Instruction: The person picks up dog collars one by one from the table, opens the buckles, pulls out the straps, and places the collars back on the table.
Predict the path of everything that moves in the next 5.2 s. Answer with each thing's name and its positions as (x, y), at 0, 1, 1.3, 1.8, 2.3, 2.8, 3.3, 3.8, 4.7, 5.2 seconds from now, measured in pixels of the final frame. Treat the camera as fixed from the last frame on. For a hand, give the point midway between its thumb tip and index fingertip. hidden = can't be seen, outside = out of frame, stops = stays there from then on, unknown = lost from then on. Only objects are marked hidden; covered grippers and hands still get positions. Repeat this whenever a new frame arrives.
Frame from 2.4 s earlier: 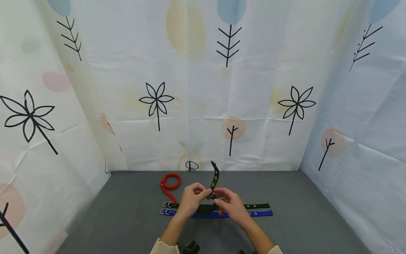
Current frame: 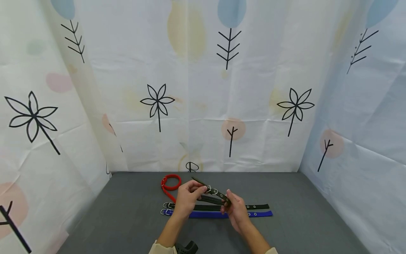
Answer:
olive green dog collar: (211, 198) (209, 205) (208, 205) (209, 206) (208, 214) (210, 221) (215, 217) (220, 213) (220, 198) (218, 199)
left hand: (205, 189) (208, 195) (206, 194) (207, 195) (203, 198) (189, 190) (177, 191) (175, 192) (175, 186) (170, 190)
right hand: (225, 197) (215, 200) (215, 200) (218, 204) (223, 210) (234, 202) (259, 199) (266, 197) (265, 192) (264, 199)

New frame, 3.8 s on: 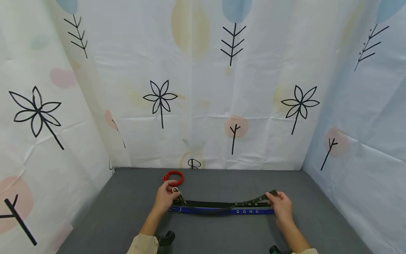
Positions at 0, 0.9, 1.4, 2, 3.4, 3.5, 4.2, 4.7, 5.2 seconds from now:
olive green dog collar: (222, 210) (222, 195) stops
red dog collar: (174, 178) (174, 178) (174, 178) (174, 178) (174, 178) (176, 176) (178, 175) (184, 171) (191, 173)
left hand: (177, 189) (177, 183) (172, 187) (170, 192) (168, 179) (168, 179) (166, 179) (173, 175) (181, 175)

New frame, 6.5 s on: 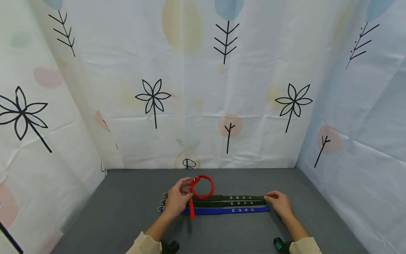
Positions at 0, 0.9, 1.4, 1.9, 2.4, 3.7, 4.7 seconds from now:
red dog collar: (201, 191) (210, 202) (215, 205) stops
left hand: (191, 188) (199, 198) (206, 200) (208, 198) (209, 194) (213, 199) (213, 197)
right hand: (266, 199) (231, 195) (223, 195) (225, 195) (225, 196) (215, 199) (218, 196)

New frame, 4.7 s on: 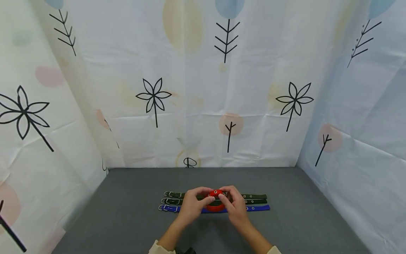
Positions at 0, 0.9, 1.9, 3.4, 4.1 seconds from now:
right hand: (218, 195) (217, 196) (222, 191) (221, 194) (226, 190)

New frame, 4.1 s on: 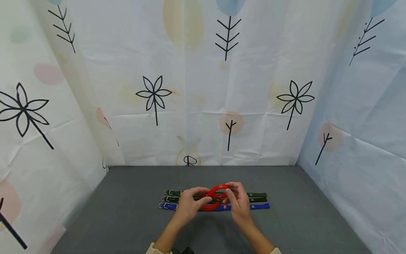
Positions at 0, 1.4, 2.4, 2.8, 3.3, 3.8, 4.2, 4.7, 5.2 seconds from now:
left hand: (211, 196) (215, 196) (212, 196) (210, 193) (210, 191) (208, 190) stops
right hand: (226, 189) (223, 189) (219, 190) (213, 195) (211, 199) (210, 198) (212, 198) stops

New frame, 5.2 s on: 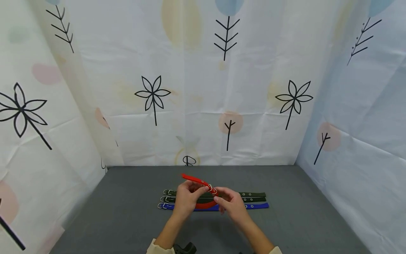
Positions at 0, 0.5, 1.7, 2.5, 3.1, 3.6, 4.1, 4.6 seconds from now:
red dog collar: (206, 201) (206, 201) (207, 202) (207, 204) (208, 210) (209, 217) (210, 217) (217, 216)
left hand: (205, 187) (206, 187) (205, 190) (206, 192) (203, 193) (201, 196) (192, 190) (186, 192)
right hand: (213, 195) (212, 194) (213, 196) (214, 196) (218, 200) (223, 206) (233, 199) (249, 193)

